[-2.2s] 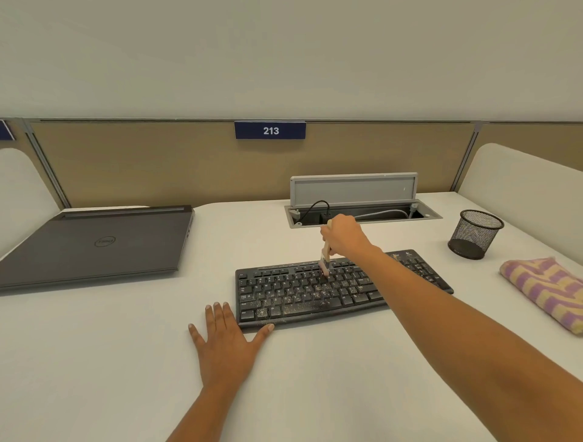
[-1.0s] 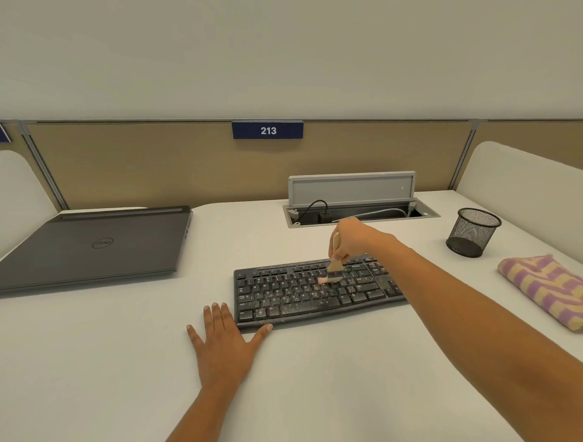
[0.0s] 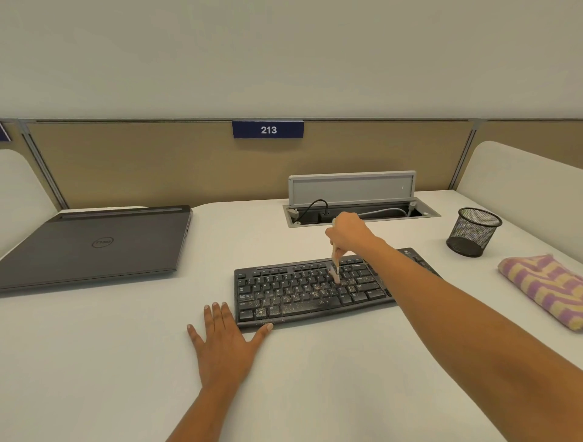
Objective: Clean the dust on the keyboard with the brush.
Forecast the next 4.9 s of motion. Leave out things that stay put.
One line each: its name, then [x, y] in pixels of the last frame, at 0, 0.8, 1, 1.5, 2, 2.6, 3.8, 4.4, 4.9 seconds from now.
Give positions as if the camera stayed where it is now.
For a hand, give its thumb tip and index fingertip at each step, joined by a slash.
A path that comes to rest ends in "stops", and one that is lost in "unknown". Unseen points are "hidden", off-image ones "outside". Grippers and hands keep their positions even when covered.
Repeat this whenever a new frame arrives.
small wooden paintbrush: [335, 260] [321, 257] [321, 260] [323, 255] [317, 252] [350, 257] [347, 254] [351, 258] [355, 245]
right hand: [333, 231]/[332, 241] [326, 231]/[331, 246] [324, 236]/[328, 249] [326, 229]/[328, 241] [312, 235]/[320, 243] [347, 255]/[347, 253] [346, 237]/[347, 245] [349, 255]/[349, 252] [353, 230]/[360, 237]

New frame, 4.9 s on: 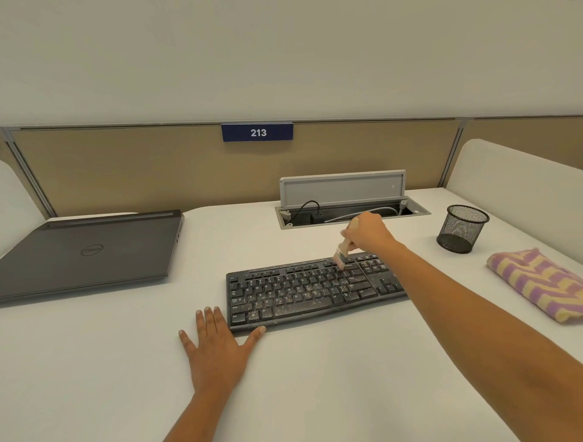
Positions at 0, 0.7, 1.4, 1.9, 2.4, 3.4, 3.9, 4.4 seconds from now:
small wooden paintbrush: [345, 245] [344, 250] [344, 257] [359, 250] [350, 256] [343, 256] [371, 253] [364, 247]
right hand: [343, 230]/[350, 237] [342, 233]/[346, 241] [342, 256]/[341, 254] [348, 227]/[361, 239] [346, 240]/[348, 245] [340, 256]/[341, 249] [360, 235]/[367, 245] [358, 235]/[363, 231]

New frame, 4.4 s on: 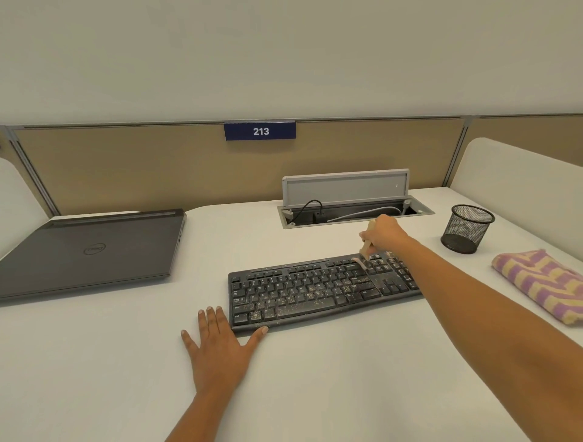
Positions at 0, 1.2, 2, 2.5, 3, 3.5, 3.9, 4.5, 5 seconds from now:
small wooden paintbrush: [367, 247] [349, 251] [242, 283] [253, 268] [249, 275] [251, 277] [248, 278] [254, 279] [248, 282]
right hand: [361, 235]/[367, 231] [343, 231]/[351, 241] [235, 282]/[241, 275] [246, 257]/[256, 253] [249, 256]/[253, 268] [248, 262]/[251, 265] [247, 262]/[250, 270] [252, 263]/[256, 271] [245, 278]/[246, 275]

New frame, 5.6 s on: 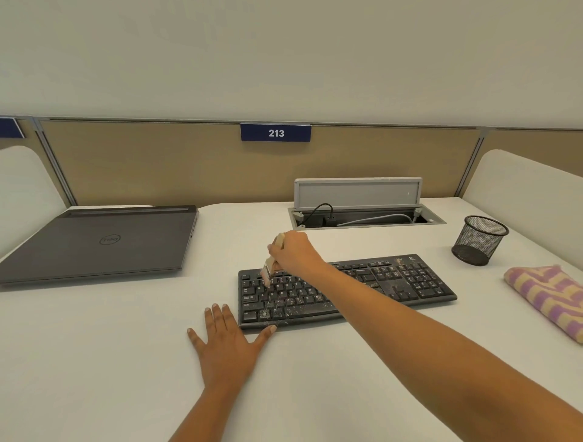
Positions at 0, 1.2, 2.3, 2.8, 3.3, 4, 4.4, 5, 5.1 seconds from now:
small wooden paintbrush: [271, 262] [262, 269] [278, 264] [282, 271] [273, 271] [260, 269] [279, 278] [288, 266] [288, 271]
right hand: [272, 246]/[276, 256] [258, 255]/[263, 262] [278, 245]/[283, 261] [281, 245]/[282, 257] [273, 247]/[277, 259] [257, 254]/[263, 266] [275, 276]/[276, 274] [289, 250]/[291, 261] [289, 255]/[291, 265]

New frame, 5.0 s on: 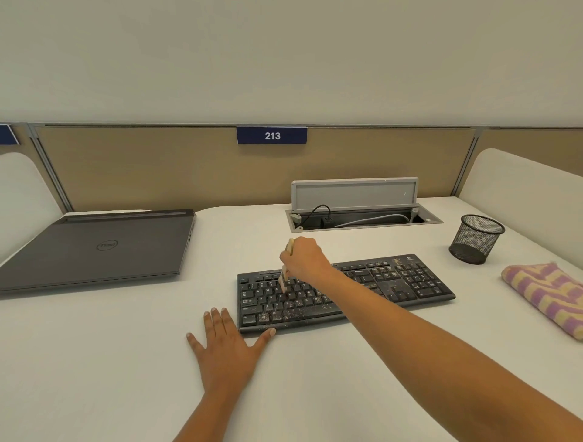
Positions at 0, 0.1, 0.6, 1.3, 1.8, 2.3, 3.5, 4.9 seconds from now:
small wooden paintbrush: [286, 269] [286, 274] [286, 271] [278, 277] [263, 282] [307, 277] [299, 273] [305, 278]
right hand: [287, 253]/[289, 264] [287, 257]/[289, 267] [286, 254]/[289, 266] [277, 263]/[280, 273] [261, 274]/[259, 275] [300, 274]/[299, 272] [298, 257]/[298, 266] [302, 277]/[301, 268]

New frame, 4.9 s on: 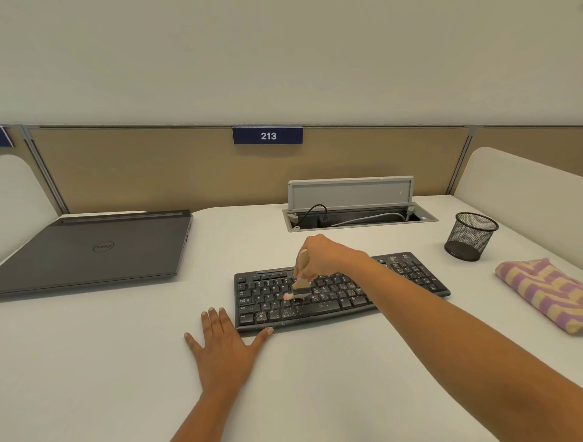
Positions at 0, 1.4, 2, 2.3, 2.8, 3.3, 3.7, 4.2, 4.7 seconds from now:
small wooden paintbrush: [302, 277] [305, 271] [307, 276] [317, 272] [312, 270] [311, 264] [317, 272] [306, 275] [327, 260]
right hand: [299, 276]/[298, 267] [300, 255]/[302, 262] [305, 276]/[304, 270] [313, 265]/[317, 263] [310, 254]/[312, 261] [308, 247]/[312, 256] [312, 253]/[314, 263] [303, 276]/[301, 271] [318, 247]/[326, 249]

